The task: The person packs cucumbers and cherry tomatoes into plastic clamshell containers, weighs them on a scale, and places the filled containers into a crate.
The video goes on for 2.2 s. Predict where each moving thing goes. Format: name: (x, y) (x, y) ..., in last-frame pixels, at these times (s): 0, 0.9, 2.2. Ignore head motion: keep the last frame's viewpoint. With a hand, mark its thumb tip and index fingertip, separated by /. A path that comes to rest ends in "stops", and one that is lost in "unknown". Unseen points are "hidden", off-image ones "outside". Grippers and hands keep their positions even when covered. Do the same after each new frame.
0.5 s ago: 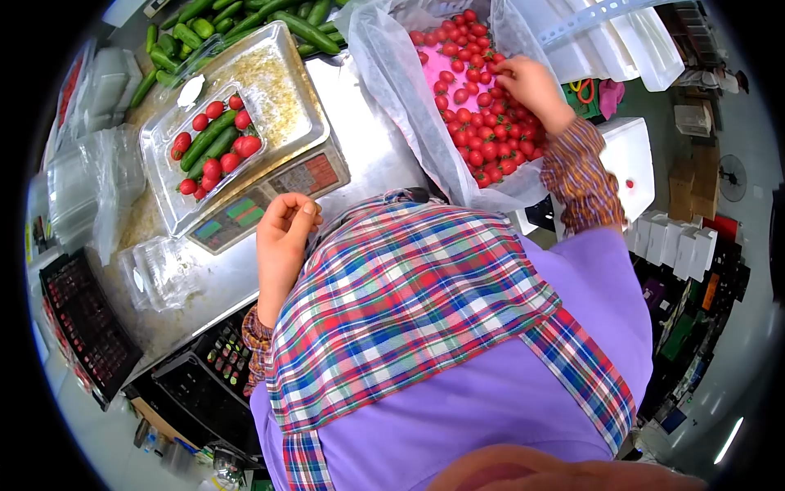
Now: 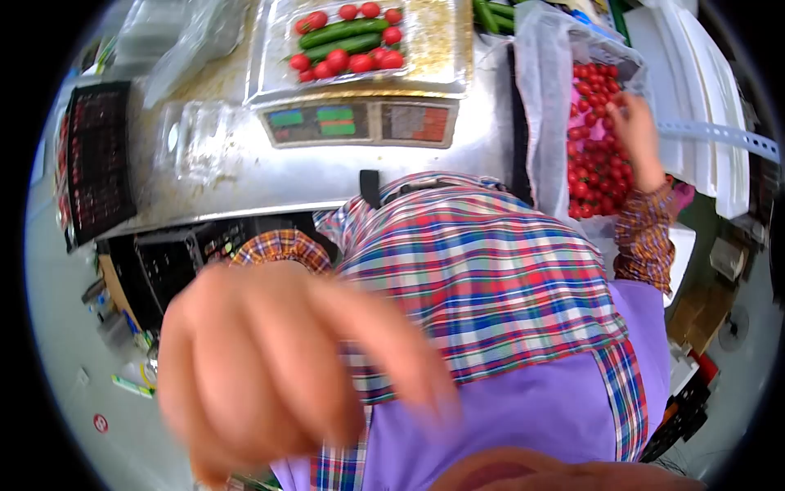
left hand: (278, 463)/(291, 452) outside (280, 84)/(279, 76)
right hand: (610, 104)/(617, 100) outside (396, 61)/(390, 36)

